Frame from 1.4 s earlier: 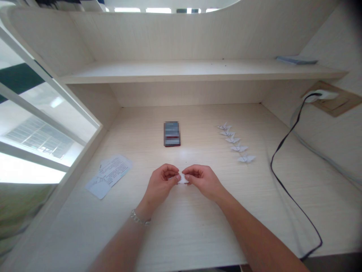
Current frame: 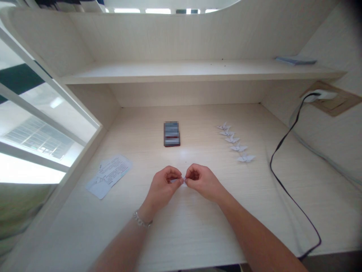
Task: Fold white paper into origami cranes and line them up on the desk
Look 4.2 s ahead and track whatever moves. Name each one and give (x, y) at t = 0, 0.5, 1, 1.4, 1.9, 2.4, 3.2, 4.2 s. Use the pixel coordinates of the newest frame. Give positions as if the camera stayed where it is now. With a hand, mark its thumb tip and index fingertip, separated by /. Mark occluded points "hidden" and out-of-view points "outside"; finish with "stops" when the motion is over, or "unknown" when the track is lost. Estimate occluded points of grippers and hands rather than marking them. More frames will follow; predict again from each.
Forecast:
white folded origami paper: (184, 181) (184, 180) (183, 180) (184, 182) (184, 181) (185, 183) (185, 176) (185, 172)
left hand: (184, 180)/(181, 176) (182, 178)/(179, 174) (185, 180)/(183, 177) (179, 184)/(185, 177) (183, 180)/(183, 176) (183, 182)/(181, 177) (179, 178)/(180, 174) (180, 174)/(183, 167)
right hand: (189, 182)/(187, 179) (189, 178)/(187, 174) (186, 179)/(186, 175) (189, 179)/(191, 174) (189, 179)/(189, 175) (192, 183)/(188, 178) (193, 174)/(191, 168) (189, 173)/(189, 160)

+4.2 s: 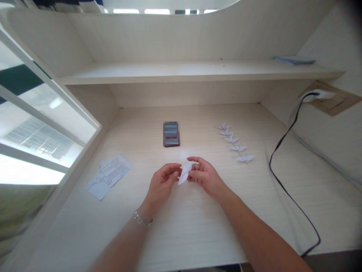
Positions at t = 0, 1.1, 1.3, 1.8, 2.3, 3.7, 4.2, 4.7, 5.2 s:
white folded origami paper: (185, 172) (181, 177) (181, 178) (181, 179) (183, 180) (182, 180) (182, 177) stops
left hand: (180, 174)/(182, 168) (183, 178)/(183, 176) (184, 180)/(182, 177) (184, 179)/(183, 179) (184, 177)/(185, 178) (182, 180)/(183, 179) (183, 179)/(181, 175) (183, 178)/(180, 172) (183, 178)/(179, 171)
right hand: (189, 173)/(188, 160) (184, 178)/(184, 176) (184, 180)/(183, 178) (184, 180)/(183, 179) (184, 179)/(184, 178) (185, 180)/(183, 178) (186, 178)/(183, 177) stops

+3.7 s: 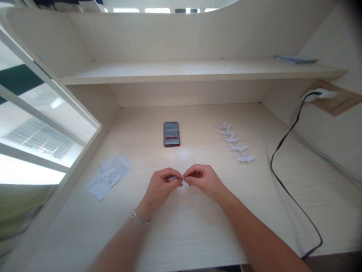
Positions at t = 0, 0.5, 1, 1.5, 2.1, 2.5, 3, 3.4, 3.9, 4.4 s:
left hand: (182, 180)/(183, 179) (184, 180)/(181, 175) (183, 178)/(180, 172) (183, 179)/(179, 171) (182, 178)/(178, 173) (183, 179)/(179, 173) (180, 175)/(175, 171) (180, 175)/(174, 171) (181, 177)/(178, 173) (179, 181)/(183, 176)
right hand: (185, 180)/(183, 178) (186, 178)/(183, 177) (187, 177)/(184, 177) (186, 176)/(184, 177) (186, 177)/(184, 178) (187, 177)/(184, 178) (188, 172)/(184, 176) (188, 174)/(186, 178) (187, 177)/(185, 180) (188, 180)/(185, 183)

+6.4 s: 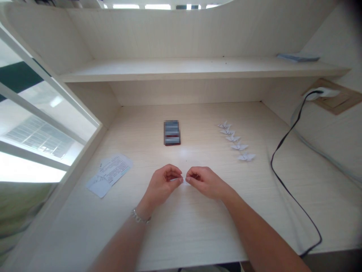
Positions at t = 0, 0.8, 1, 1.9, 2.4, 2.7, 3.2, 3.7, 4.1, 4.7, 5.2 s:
white folded origami paper: (184, 181) (185, 177) (185, 176) (183, 170) (182, 167) (182, 166) (182, 166) (182, 166) (182, 166) stops
left hand: (183, 180)/(181, 174) (183, 174)/(182, 180) (183, 174)/(185, 176) (181, 171)/(181, 171) (181, 171)/(178, 167) (181, 171)/(178, 167) (181, 171)/(178, 167) (181, 170)/(180, 169) (181, 170)/(182, 169) stops
right hand: (189, 179)/(188, 184) (187, 171)/(184, 173) (187, 170)/(185, 174) (187, 169)/(185, 169) (186, 168)/(186, 168) (186, 168)/(186, 168) (186, 168)/(185, 167) (187, 169)/(185, 168) (187, 170)/(185, 170) (187, 170)/(183, 168) (187, 168)/(183, 166)

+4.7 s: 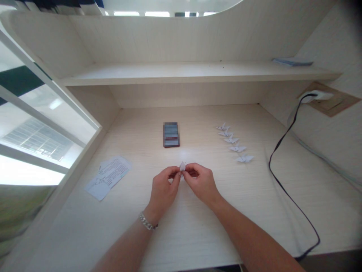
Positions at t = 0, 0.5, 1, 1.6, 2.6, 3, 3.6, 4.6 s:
white folded origami paper: (182, 168) (184, 167) (186, 164) (185, 167) (182, 175) (182, 176) (184, 179) (185, 178)
left hand: (181, 174)/(183, 171) (181, 174)/(183, 170) (183, 175)/(189, 168) (183, 174)/(185, 171) (182, 172)/(181, 171) (182, 172)/(182, 171) (184, 174)/(185, 176) (187, 176)/(188, 179)

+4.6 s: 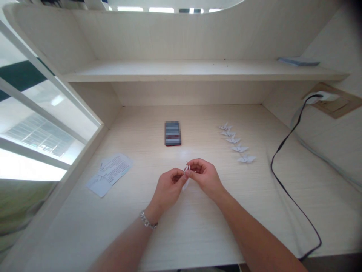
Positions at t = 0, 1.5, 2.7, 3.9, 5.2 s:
left hand: (188, 175)/(189, 178) (183, 180)/(185, 181) (187, 178)/(187, 180) (182, 170)/(182, 172) (188, 176)/(187, 179)
right hand: (186, 172)/(187, 166) (194, 175)/(192, 177) (188, 172)/(188, 171) (182, 173)/(183, 177) (191, 168)/(191, 163)

